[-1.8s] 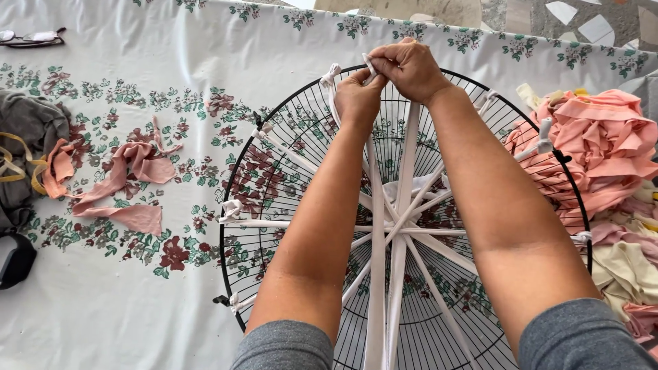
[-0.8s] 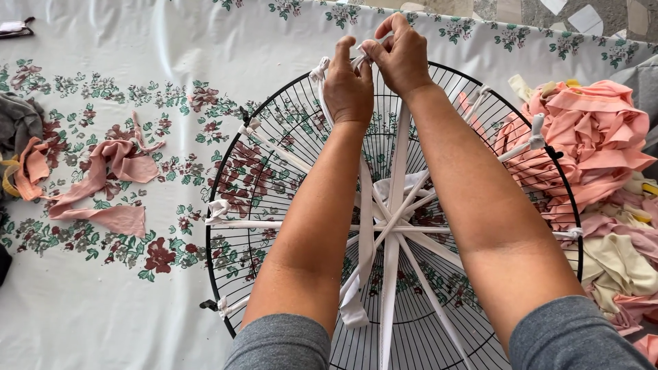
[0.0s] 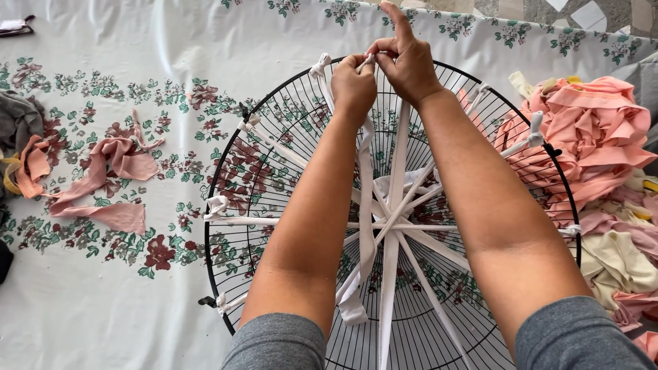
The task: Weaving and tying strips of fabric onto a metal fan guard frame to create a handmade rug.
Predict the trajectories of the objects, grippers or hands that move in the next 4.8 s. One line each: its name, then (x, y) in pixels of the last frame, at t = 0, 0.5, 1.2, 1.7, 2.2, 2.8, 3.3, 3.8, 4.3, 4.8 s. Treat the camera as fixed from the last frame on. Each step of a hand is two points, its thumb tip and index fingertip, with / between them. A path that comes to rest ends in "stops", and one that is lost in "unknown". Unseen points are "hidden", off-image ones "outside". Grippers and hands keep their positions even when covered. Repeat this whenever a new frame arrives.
round black wire fan guard: (392, 226) (392, 226) (392, 226) (392, 226) (392, 226) (392, 226) (396, 223) (401, 251) (409, 232) (410, 216)
white fabric strip: (366, 201) (363, 200) (364, 206) (363, 209) (368, 217) (404, 148) (416, 187) (397, 217) (412, 211) (411, 201)
left hand: (369, 65)/(372, 65) (364, 60)/(368, 60) (366, 60)/(371, 62) (364, 62)/(369, 58) (368, 74)/(374, 71) (403, 140)/(398, 142) (437, 287)/(426, 292) outside outside (398, 352)/(398, 348)
right hand: (379, 55)/(384, 4) (370, 63)/(373, 64) (386, 49)/(384, 51) (365, 47)/(373, 47) (377, 49)/(377, 49) (385, 39)/(385, 43) (385, 114)/(390, 109) (409, 274)/(406, 251) (430, 343)/(431, 317) outside

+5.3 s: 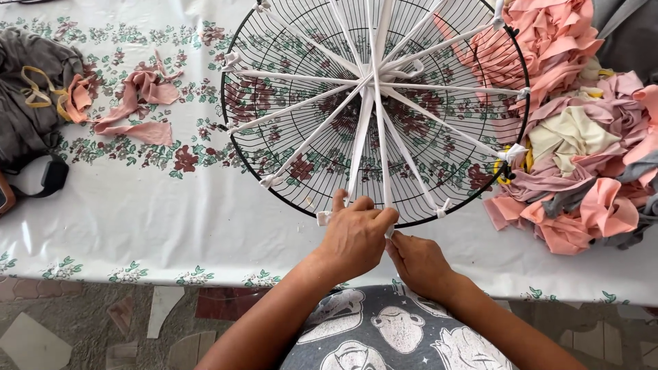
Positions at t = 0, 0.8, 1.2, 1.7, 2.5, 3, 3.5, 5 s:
left hand: (381, 232)/(392, 218) (381, 226)/(386, 223) (376, 221)/(376, 222) (372, 219)/(374, 219) (357, 210)/(359, 193) (359, 207)/(356, 191) (354, 201)/(352, 196) (387, 207)/(378, 184)
right hand: (388, 242)/(392, 251) (387, 216)/(386, 213) (375, 221)/(387, 218) (369, 215)/(379, 208) (365, 188)/(373, 191) (383, 182)/(390, 184) (343, 166)/(346, 169) (387, 208)/(391, 191)

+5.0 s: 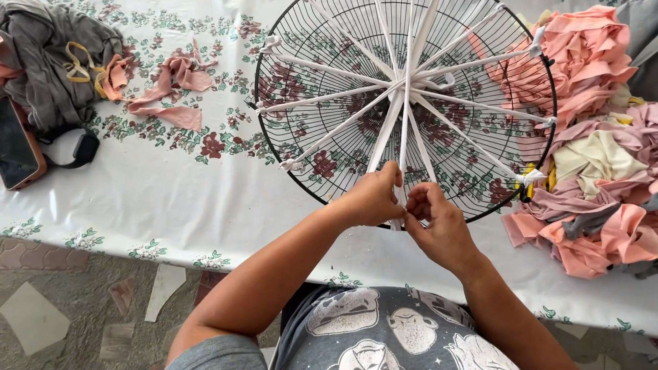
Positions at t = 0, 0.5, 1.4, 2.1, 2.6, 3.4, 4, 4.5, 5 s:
left hand: (402, 213)/(396, 189) (404, 209)/(397, 184) (408, 210)/(406, 182) (407, 207)/(404, 184) (403, 209)/(403, 176) (410, 221)/(408, 180) (412, 232)/(417, 204) (403, 227)/(416, 218) (391, 236)/(410, 202)
right hand: (403, 213)/(409, 198) (412, 210)/(413, 213) (404, 211)/(410, 201) (420, 223)/(420, 213) (413, 223)/(416, 220) (421, 232)/(424, 238) (423, 239)/(423, 241) (409, 262)/(406, 260) (441, 202)/(444, 199)

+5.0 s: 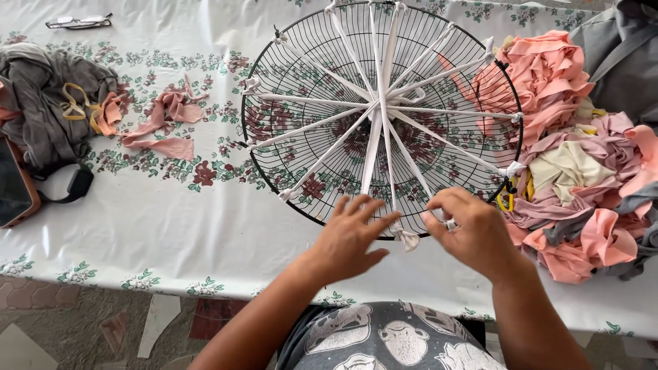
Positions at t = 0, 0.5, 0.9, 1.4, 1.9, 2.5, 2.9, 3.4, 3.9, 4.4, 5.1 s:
round black wire fan guard: (382, 115) (381, 115) (389, 119) (385, 112) (386, 102) (389, 109) (382, 118) (383, 129) (383, 133) (387, 123) (382, 135)
white fabric strip: (409, 97) (409, 97) (409, 97) (394, 89) (461, 43) (442, 185) (420, 180) (411, 164) (435, 166) (434, 156) (400, 176)
left hand: (384, 248)/(399, 214) (398, 270)/(413, 241) (380, 252)/(393, 228) (381, 251)/(386, 244) (382, 239)/(396, 224) (413, 258)/(416, 241) (338, 208)/(339, 204) (324, 196)/(320, 206) (373, 233)/(369, 236) (389, 248)/(374, 260) (381, 243)/(375, 245)
right hand: (429, 213)/(432, 210) (425, 193)/(426, 180) (450, 94)/(449, 94) (405, 95)/(402, 102) (483, 40)/(485, 31) (439, 249)/(428, 231) (495, 188)/(485, 176) (484, 166)/(482, 155) (495, 149)/(490, 139) (487, 118)/(484, 116) (390, 148)/(392, 136)

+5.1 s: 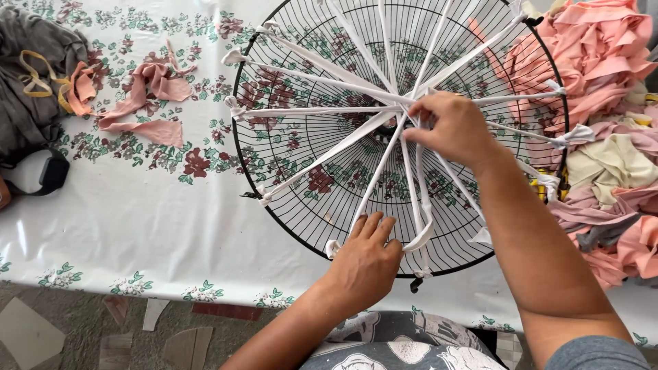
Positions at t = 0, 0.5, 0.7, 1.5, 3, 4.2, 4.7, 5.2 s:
round black wire fan guard: (400, 117) (401, 118) (404, 119) (408, 110) (407, 142) (401, 148) (405, 140) (408, 129)
white fabric strip: (423, 180) (418, 172) (421, 173) (435, 131) (430, 143) (430, 140) (430, 122) (428, 121)
left hand: (395, 252)/(389, 251) (401, 250)/(398, 251) (394, 233)/(404, 224) (419, 253)/(435, 240) (408, 275)/(403, 269) (416, 6)/(418, 10) (414, 0)/(413, 2) (411, 3)/(412, 7)
right hand: (409, 132)/(412, 118) (393, 109)/(396, 68) (397, 107)/(401, 94) (448, 10)/(454, 8) outside outside outside outside

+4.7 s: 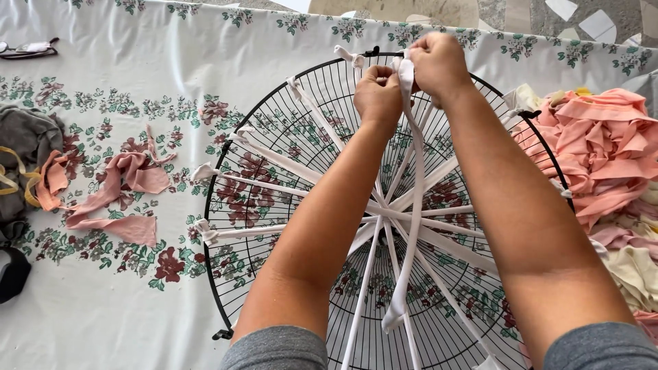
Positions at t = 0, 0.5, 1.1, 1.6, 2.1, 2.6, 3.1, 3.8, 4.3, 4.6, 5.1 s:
white fabric strip: (417, 200) (416, 198) (393, 193) (381, 191) (378, 187) (373, 187) (378, 176) (381, 177) (381, 192) (395, 143) (398, 202)
left hand: (399, 77)/(398, 79) (395, 81)/(397, 85) (389, 72)/(396, 74) (398, 68)/(396, 70) (391, 55)/(383, 57) (387, 63)/(387, 65) (397, 69)/(402, 65) (384, 80)/(395, 69) (387, 114)/(381, 119) (397, 143)/(388, 151) (386, 315)/(383, 321)
right hand: (420, 50)/(410, 56) (400, 69)/(399, 74) (402, 83)/(393, 84) (403, 51)/(397, 50) (403, 47)/(400, 50) (393, 65)/(399, 20) (411, 57)/(405, 48) (405, 68)/(403, 61) (415, 42)/(406, 46) (418, 45)/(409, 50) (402, 56)/(406, 55)

